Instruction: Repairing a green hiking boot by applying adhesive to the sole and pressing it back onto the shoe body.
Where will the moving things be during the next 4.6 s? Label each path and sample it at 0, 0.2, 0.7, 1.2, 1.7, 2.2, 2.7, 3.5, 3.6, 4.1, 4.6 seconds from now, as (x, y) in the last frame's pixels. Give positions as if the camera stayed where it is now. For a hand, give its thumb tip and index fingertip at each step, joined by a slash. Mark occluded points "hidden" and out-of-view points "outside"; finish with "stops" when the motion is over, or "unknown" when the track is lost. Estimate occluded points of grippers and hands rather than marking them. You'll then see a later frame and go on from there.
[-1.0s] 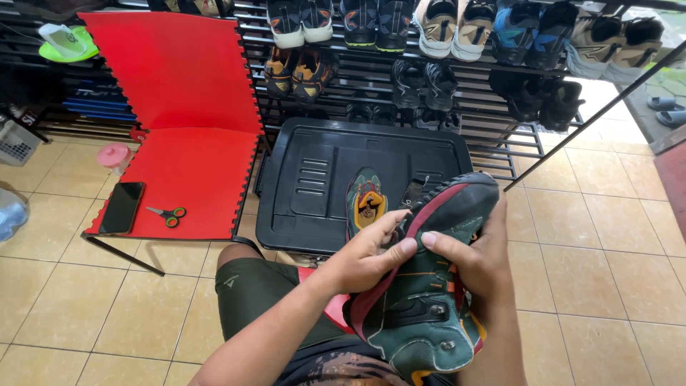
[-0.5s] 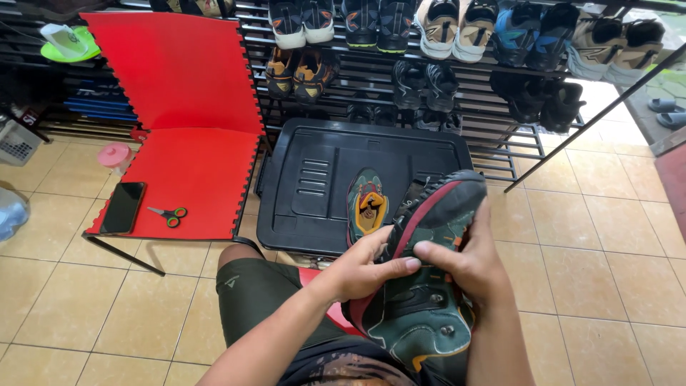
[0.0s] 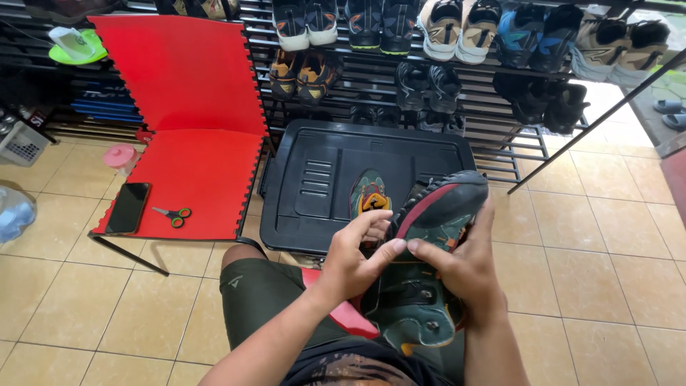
green hiking boot: (426, 266) (424, 263) (424, 265) (424, 269) (390, 286) (365, 262) (368, 199) (389, 205) (386, 204) (374, 208) (393, 185)
left hand: (401, 245)/(394, 217) (398, 238)/(390, 213) (394, 235)/(393, 212) (396, 244)/(393, 221) (379, 297)/(389, 264) (315, 198)/(343, 206) (397, 225)/(382, 209) (395, 228)/(369, 213) (396, 226)/(369, 211) (393, 226)/(369, 210) (407, 207)/(385, 186)
right hand: (408, 247)/(468, 183) (403, 245)/(485, 180) (403, 245)/(493, 173) (404, 256)/(484, 185) (409, 256)/(453, 217) (416, 281)/(429, 246) (375, 266)/(404, 262) (425, 234)/(421, 226) (443, 236)/(442, 229) (455, 232)/(486, 218) (463, 213)/(478, 212)

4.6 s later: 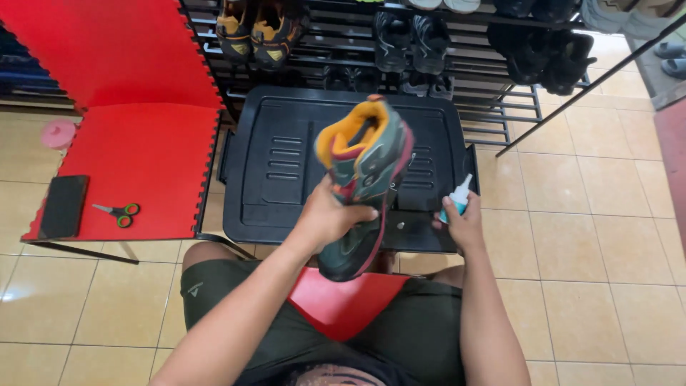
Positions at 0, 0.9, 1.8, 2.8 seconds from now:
green hiking boot: (362, 184) (466, 219) (461, 224) (461, 221)
teal and white glue bottle: (457, 202) (544, 251) (513, 247) (506, 260)
left hand: (378, 213)/(353, 183) (456, 263)/(428, 202) (446, 267)/(422, 205) (452, 265)/(426, 212)
right hand: (447, 198)/(464, 194) (553, 245)/(575, 224) (503, 240)/(540, 207) (494, 257)/(518, 223)

